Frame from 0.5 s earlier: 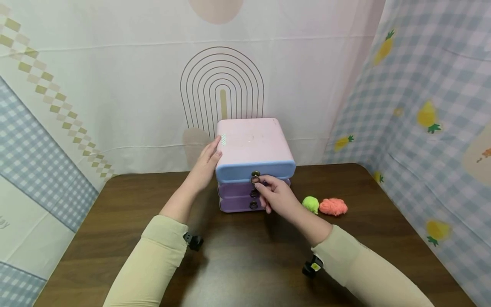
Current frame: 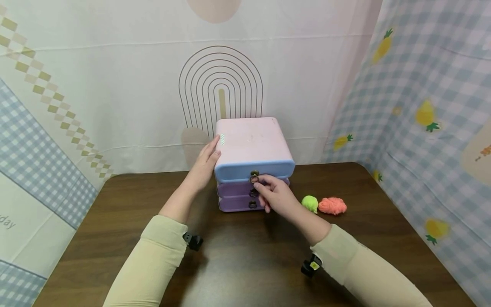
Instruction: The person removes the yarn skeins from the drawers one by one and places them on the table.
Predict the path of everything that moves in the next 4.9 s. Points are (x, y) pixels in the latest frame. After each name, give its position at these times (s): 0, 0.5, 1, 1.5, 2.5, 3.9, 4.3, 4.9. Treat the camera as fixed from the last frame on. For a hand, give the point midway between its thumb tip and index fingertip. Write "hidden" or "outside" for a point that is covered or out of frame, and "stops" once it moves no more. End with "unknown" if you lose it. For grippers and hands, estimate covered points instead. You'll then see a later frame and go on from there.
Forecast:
purple plastic drawer: (250, 189) (250, 189) (250, 189) (250, 189) (252, 187) (256, 204) (257, 209) (258, 210)
right hand: (255, 183) (261, 193) (264, 196) (260, 199) (253, 198) (258, 225) (261, 233) (262, 236)

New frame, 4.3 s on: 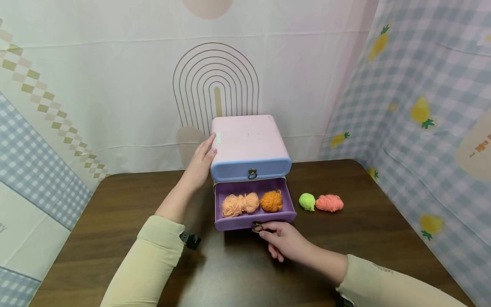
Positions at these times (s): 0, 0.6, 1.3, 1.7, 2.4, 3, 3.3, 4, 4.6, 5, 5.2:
orange yarn ball: (271, 201) (271, 201) (271, 201) (271, 201) (271, 201) (271, 201) (272, 204) (272, 203) (272, 195) (289, 186) (299, 188)
right hand: (259, 232) (260, 235) (268, 236) (272, 223) (279, 194) (274, 196) (272, 200) (273, 202) (272, 194) (290, 187) (300, 188)

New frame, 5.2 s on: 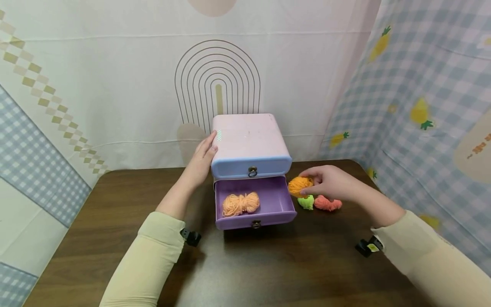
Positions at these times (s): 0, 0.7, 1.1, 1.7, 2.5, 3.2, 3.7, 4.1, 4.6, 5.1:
orange yarn ball: (300, 187) (313, 213) (315, 219) stops
right hand: (300, 186) (313, 211) (314, 216) (317, 210) (302, 190) (256, 198) (248, 203) (249, 205) (249, 204) (251, 199)

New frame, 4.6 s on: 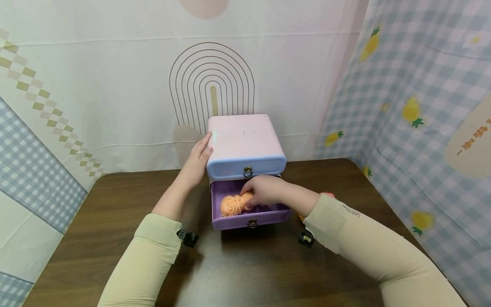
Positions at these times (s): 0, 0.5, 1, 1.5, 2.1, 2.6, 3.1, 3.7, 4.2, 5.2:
peach yarn skein: (238, 204) (239, 200) (254, 189) (293, 187) (334, 206) (335, 213) (334, 216) stops
right hand: (245, 203) (247, 199) (263, 189) (302, 188) (342, 207) (341, 213) (341, 212) (342, 217) (339, 215) (333, 211)

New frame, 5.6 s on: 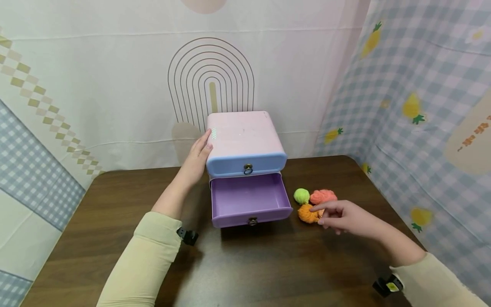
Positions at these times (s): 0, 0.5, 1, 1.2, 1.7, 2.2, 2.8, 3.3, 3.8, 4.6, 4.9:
purple plastic drawer: (250, 202) (250, 202) (250, 202) (250, 202) (250, 202) (250, 202) (250, 202) (250, 198) (246, 191) (245, 183) (245, 183)
right hand: (316, 216) (286, 230) (267, 230) (263, 231) (256, 232) (254, 231) (254, 228) (252, 219) (247, 199) (248, 200) (253, 204)

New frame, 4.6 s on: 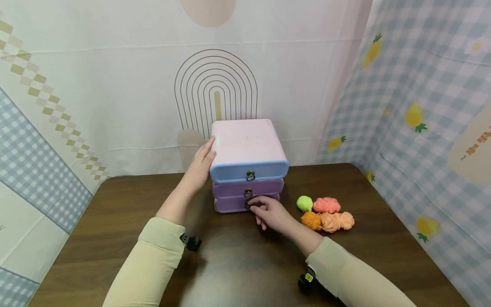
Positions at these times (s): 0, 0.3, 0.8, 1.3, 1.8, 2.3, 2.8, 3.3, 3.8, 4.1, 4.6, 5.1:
purple plastic drawer: (245, 205) (245, 205) (245, 205) (245, 205) (247, 204) (246, 204) (247, 207) (248, 211) (250, 217) (251, 221) stops
right hand: (251, 206) (255, 209) (256, 210) (253, 211) (250, 212) (250, 210) (251, 214) (252, 221) (255, 234) (255, 242) (257, 249) (263, 250)

